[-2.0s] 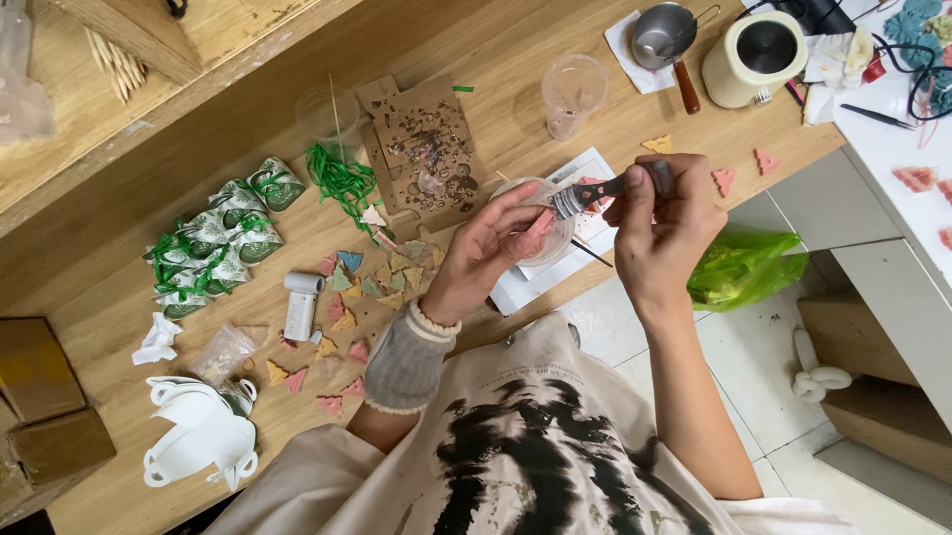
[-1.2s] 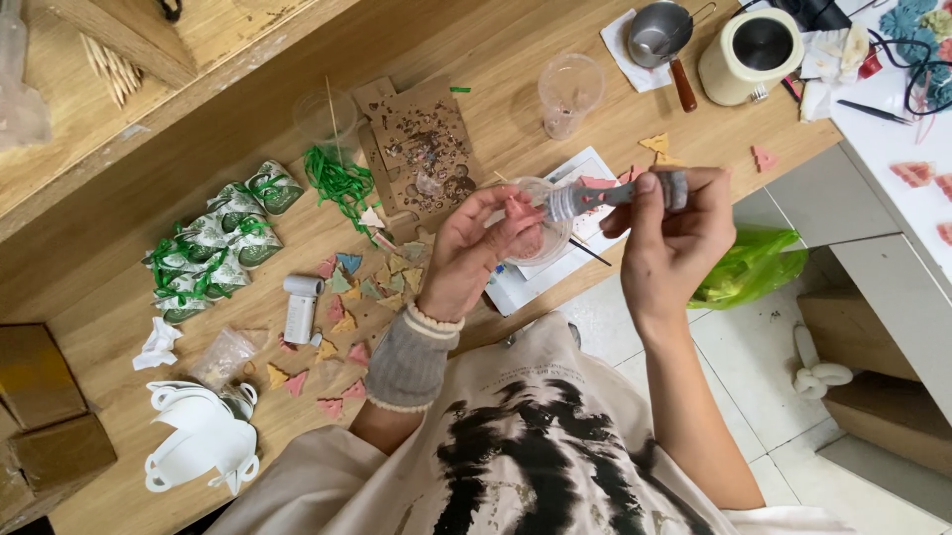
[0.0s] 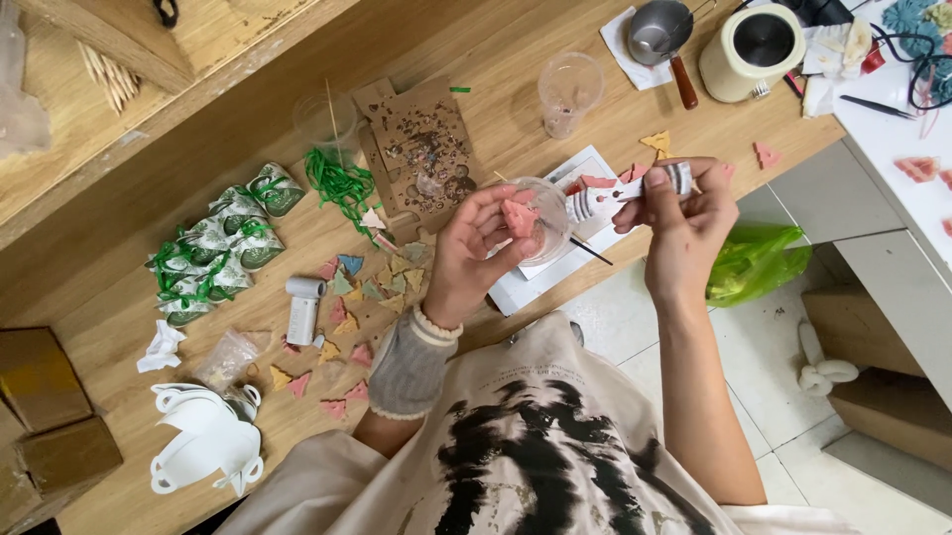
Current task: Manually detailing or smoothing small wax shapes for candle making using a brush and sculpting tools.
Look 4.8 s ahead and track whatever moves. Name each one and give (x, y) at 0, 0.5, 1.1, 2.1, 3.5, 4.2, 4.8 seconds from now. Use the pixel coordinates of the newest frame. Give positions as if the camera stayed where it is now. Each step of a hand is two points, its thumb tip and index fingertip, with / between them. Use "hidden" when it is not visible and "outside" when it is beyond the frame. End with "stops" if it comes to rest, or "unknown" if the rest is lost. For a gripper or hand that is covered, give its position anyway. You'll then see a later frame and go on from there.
metal sculpting tool: (628, 190) (697, 196) (659, 206) (650, 207) stops
thin black brush: (589, 250) (589, 250) (589, 250) (643, 181) (631, 167) (637, 188) (639, 191)
pink triangular wax piece: (518, 217) (516, 215) (538, 220) (545, 191) (528, 210) (523, 201) (529, 219)
left hand: (527, 245)/(513, 190) (527, 242)/(508, 186) (558, 224)/(541, 167) (531, 199)/(537, 161) (549, 240)/(540, 160) (542, 230)/(530, 154) (539, 228)/(544, 155)
right hand: (659, 169)/(661, 174) (715, 212)/(714, 202) (658, 214)/(661, 211) (732, 158)/(719, 152) (692, 135)/(689, 129) (635, 186)/(626, 182) (626, 196)/(617, 188)

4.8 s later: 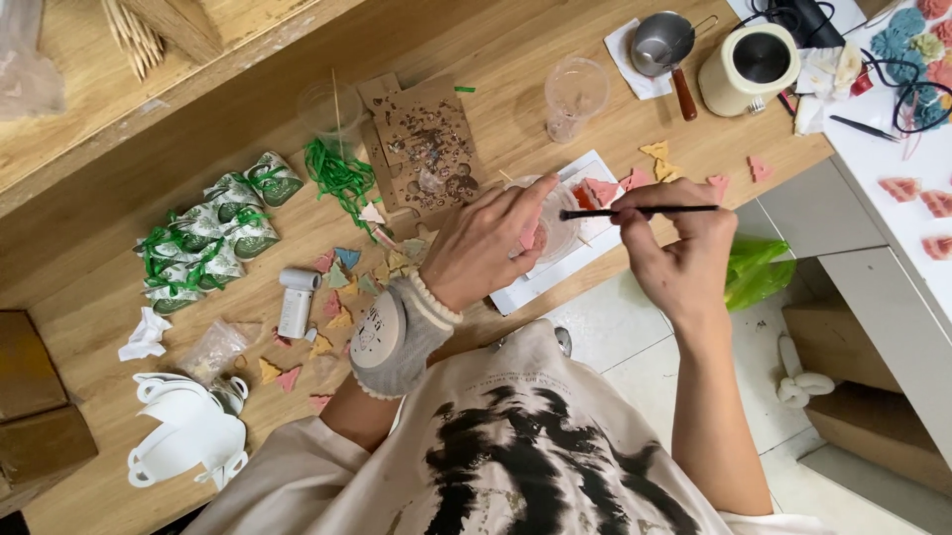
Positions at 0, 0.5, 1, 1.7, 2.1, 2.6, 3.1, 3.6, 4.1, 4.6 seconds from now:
thin black brush: (640, 211) (656, 210) (641, 218) (648, 205) (622, 201) (609, 211) (602, 211) (650, 191) (645, 194) (643, 214)
pink triangular wax piece: (530, 232) (534, 215) (520, 199) (528, 204) (521, 192) (524, 182) (500, 174) (525, 195) stops
left hand: (539, 241)/(548, 171) (542, 244)/(533, 169) (506, 199)/(509, 156) (509, 196)/(533, 168) (511, 190)/(525, 163) (520, 182)/(521, 144) (462, 151)/(509, 161) (503, 182)/(525, 154) (517, 208)/(534, 164) (532, 230)/(531, 167)
right hand: (626, 215)/(618, 206) (649, 213)/(634, 206) (631, 223)/(617, 213) (637, 210)/(622, 202) (620, 205)/(612, 196) (601, 219)/(591, 211) (597, 217)/(590, 204) (644, 196)/(631, 186) (632, 198)/(626, 190) (632, 216)/(618, 209)

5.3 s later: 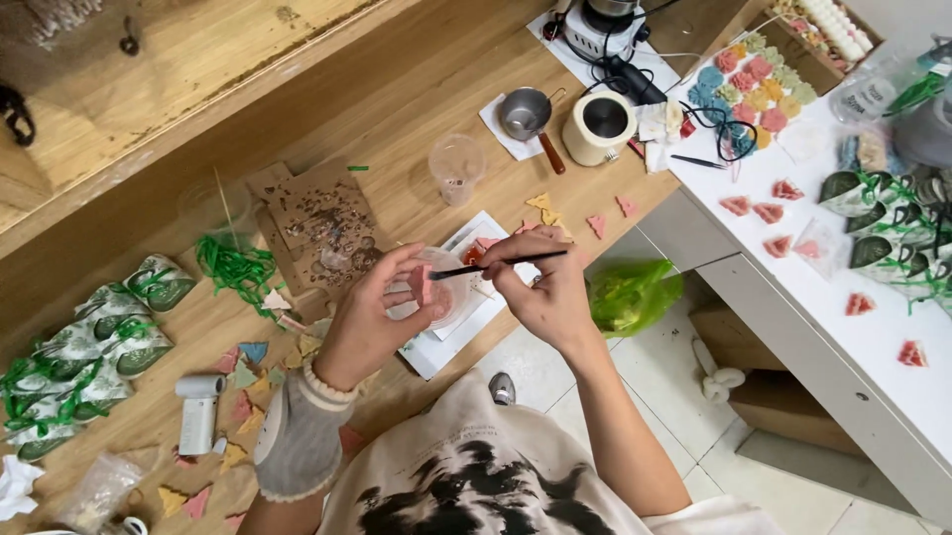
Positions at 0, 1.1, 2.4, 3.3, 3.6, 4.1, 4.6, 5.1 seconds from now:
thin black brush: (498, 265) (525, 249) (496, 255) (559, 234) (476, 284) (648, 295) (621, 216) (600, 207)
pink triangular wax piece: (425, 284) (420, 282) (440, 302) (391, 295) (447, 316) (598, 313) (593, 266) (589, 237)
left hand: (440, 311)/(422, 247) (434, 295)/(424, 218) (448, 319)/(425, 228) (363, 277)/(412, 255) (408, 282)/(471, 271) (497, 330)/(534, 326) (529, 344)/(547, 327) (489, 438)/(491, 409)
right hand: (495, 272)/(484, 266) (532, 247)/(517, 245) (506, 253)/(494, 246) (566, 234)/(553, 215) (445, 355)/(473, 302) (580, 321)/(611, 301) (592, 237)/(599, 228) (580, 230)/(582, 214)

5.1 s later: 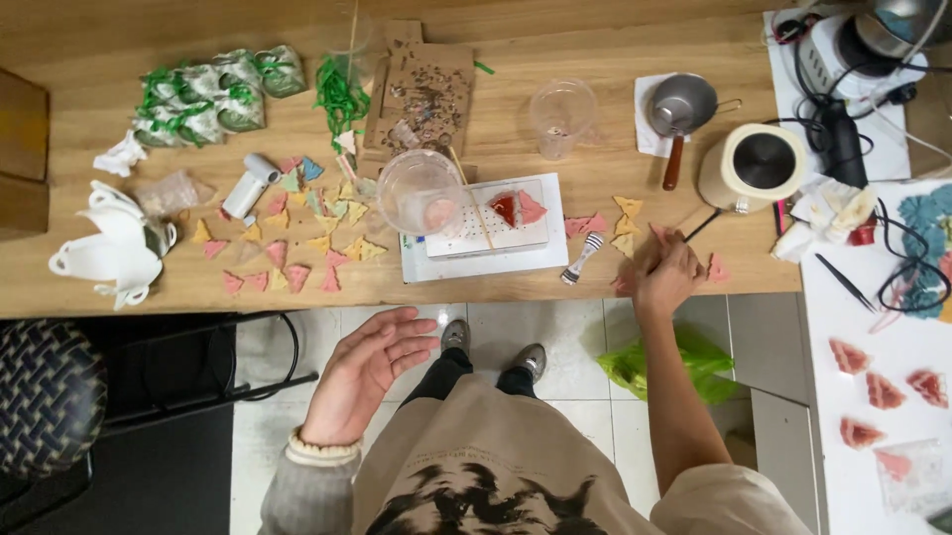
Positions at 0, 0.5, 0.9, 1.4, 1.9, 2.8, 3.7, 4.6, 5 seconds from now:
thin black brush: (689, 238) (597, 310) (446, 314) (356, 244) (364, 229) hidden hidden hidden hidden
pink triangular wax piece: (639, 249) (666, 239) stops
pink triangular wax piece: (277, 253) (277, 253) (277, 253) (290, 245) (272, 215) (295, 195) (346, 181) (353, 162) (348, 158)
wooden skewer: (472, 199) (472, 199) (472, 199) (472, 199) (472, 199) (511, 269) (483, 285) (469, 279) (449, 258)
left hand: (388, 330)/(415, 315) (423, 323)/(438, 312) (317, 274)/(301, 268) (314, 252)/(306, 243) (303, 234)/(314, 211) (356, 242)/(350, 170) (401, 228)/(420, 169) (404, 216)/(432, 160) (408, 215)/(433, 156)
right hand: (657, 251)/(671, 237) (588, 313)/(589, 313) (467, 323)/(465, 323) (353, 300)/(376, 265) (420, 278)/(422, 273) (524, 293)/(532, 294) (450, 224)/(452, 226) (447, 212)/(451, 211) (422, 178)/(425, 172)

